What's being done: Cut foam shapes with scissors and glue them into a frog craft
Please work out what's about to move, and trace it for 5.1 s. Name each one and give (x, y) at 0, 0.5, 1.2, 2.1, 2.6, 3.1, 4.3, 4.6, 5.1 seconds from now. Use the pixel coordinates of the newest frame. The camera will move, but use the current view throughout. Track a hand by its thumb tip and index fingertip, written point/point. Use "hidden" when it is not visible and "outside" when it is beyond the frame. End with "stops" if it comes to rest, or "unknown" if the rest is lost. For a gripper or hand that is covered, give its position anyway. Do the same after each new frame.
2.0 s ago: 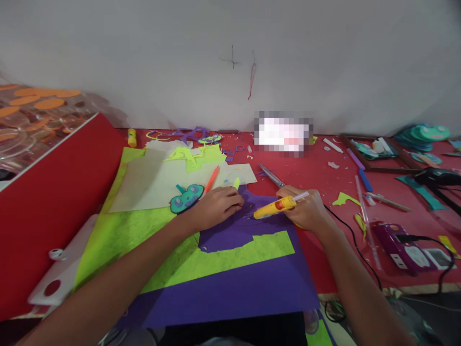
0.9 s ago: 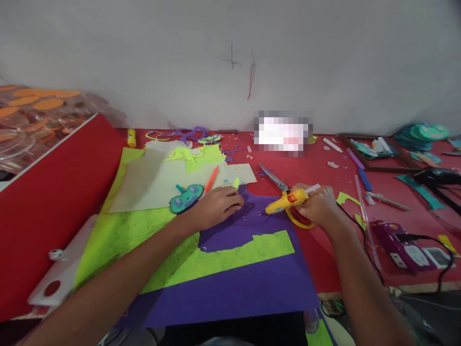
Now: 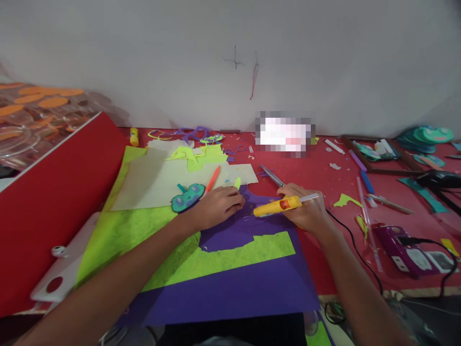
right hand: (277, 199)/(278, 198) (271, 202)/(277, 199) (273, 203)/(273, 201) (284, 201)/(278, 198) (290, 199)/(281, 195) (286, 198)/(282, 193) (273, 202)/(276, 198) stops

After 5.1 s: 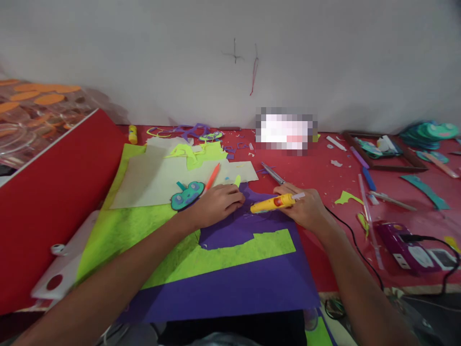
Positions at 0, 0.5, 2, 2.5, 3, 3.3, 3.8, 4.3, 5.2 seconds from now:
yellow hot glue gun: (277, 203) (280, 204) (286, 202) (285, 200) (288, 200) (288, 199) (290, 196) (275, 204) (273, 204)
right hand: (274, 200)/(274, 197) (276, 199)/(277, 201) (283, 201)/(282, 197) (289, 198)/(282, 196) (294, 200)/(286, 197) (295, 198)/(287, 196) (290, 195)/(286, 187) (276, 198)/(271, 195) (270, 200)/(271, 197)

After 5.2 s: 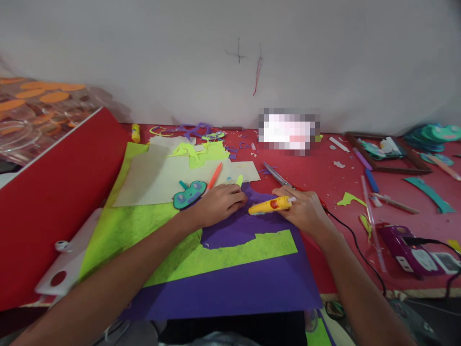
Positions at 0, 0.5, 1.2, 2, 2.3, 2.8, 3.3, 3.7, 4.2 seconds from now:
yellow hot glue gun: (275, 205) (276, 207) (280, 203) (281, 202) (284, 202) (287, 200) stops
right hand: (272, 201)/(273, 198) (277, 202)/(275, 202) (281, 200)/(277, 195) (283, 200)/(277, 195) (286, 199)/(280, 195) (286, 200)/(284, 192) (283, 201)/(284, 194) (287, 200)/(284, 194) (292, 200)/(286, 194)

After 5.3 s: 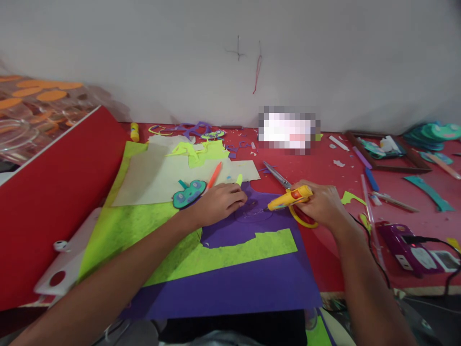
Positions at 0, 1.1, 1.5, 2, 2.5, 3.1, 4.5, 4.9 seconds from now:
yellow hot glue gun: (294, 196) (294, 194) (288, 199) (280, 200) (277, 200) (278, 200) (293, 194) (293, 194)
left hand: (244, 202)/(244, 204) (245, 201)/(244, 203) (238, 196)/(251, 194) (239, 198)/(247, 204) stops
right hand: (298, 197)/(292, 193) (291, 194)/(290, 190) (288, 197)/(288, 198) (282, 202)/(279, 196) (281, 201)/(276, 196) (280, 201)/(277, 197) (297, 197)/(298, 200) (295, 198)/(292, 195)

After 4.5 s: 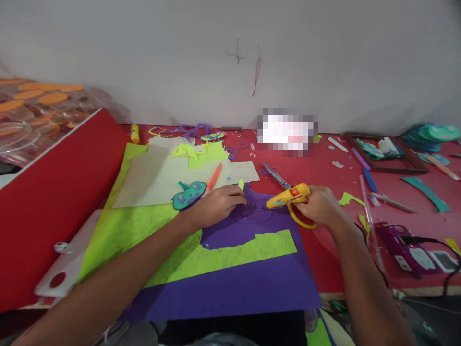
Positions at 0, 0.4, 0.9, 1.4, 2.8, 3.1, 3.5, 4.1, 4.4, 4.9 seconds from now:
yellow hot glue gun: (292, 195) (293, 195) (289, 200) (293, 199) (321, 206) stops
lime green foam frog cutout: (241, 185) (241, 184) (241, 184) (242, 184) (240, 186) (247, 194) (255, 202) (255, 213) stops
left hand: (238, 200)/(247, 206) (237, 200)/(247, 205) (238, 200)/(247, 204) (237, 200)/(247, 204) (236, 192)/(244, 167) (243, 195)/(249, 186) (247, 202)/(253, 203) (248, 211)/(252, 202) stops
right hand: (296, 199)/(297, 201) (294, 199)/(291, 196) (287, 202)/(292, 203) (287, 200)/(295, 202) (254, 184)/(247, 170) (256, 188)/(257, 190) (263, 195)/(268, 200) (263, 204)/(275, 211) stops

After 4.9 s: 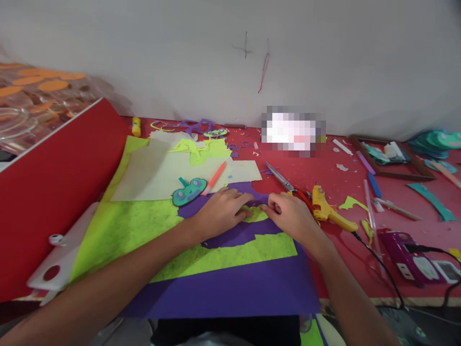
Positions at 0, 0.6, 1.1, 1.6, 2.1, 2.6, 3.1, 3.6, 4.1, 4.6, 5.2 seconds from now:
lime green foam frog cutout: (256, 214) (254, 214) (254, 214) (254, 214) (256, 213) (251, 211) (251, 211) (251, 211) (254, 214) (258, 214) (257, 199)
purple foam frog cutout: (256, 219) (256, 219) (256, 219) (256, 219) (256, 219) (256, 219) (256, 219) (256, 219) (254, 214) (258, 210) (257, 194)
left hand: (247, 211)/(251, 203) (246, 206)/(250, 199) (246, 209)/(247, 201) (247, 208)/(248, 201) (245, 204)/(249, 198) (248, 204)/(258, 204) (273, 241)/(275, 245) (246, 193)/(242, 200) (251, 215)/(242, 205) (247, 209)/(255, 197) (247, 195)/(248, 191)
right hand: (265, 207)/(275, 212) (258, 206)/(255, 189) (257, 210)/(249, 186) (261, 208)/(251, 187) (266, 201)/(254, 187) (268, 188)/(260, 196) (251, 198)/(248, 211) (273, 192)/(270, 198) (263, 201)/(261, 205) (264, 196)/(266, 198) (260, 198)/(265, 203)

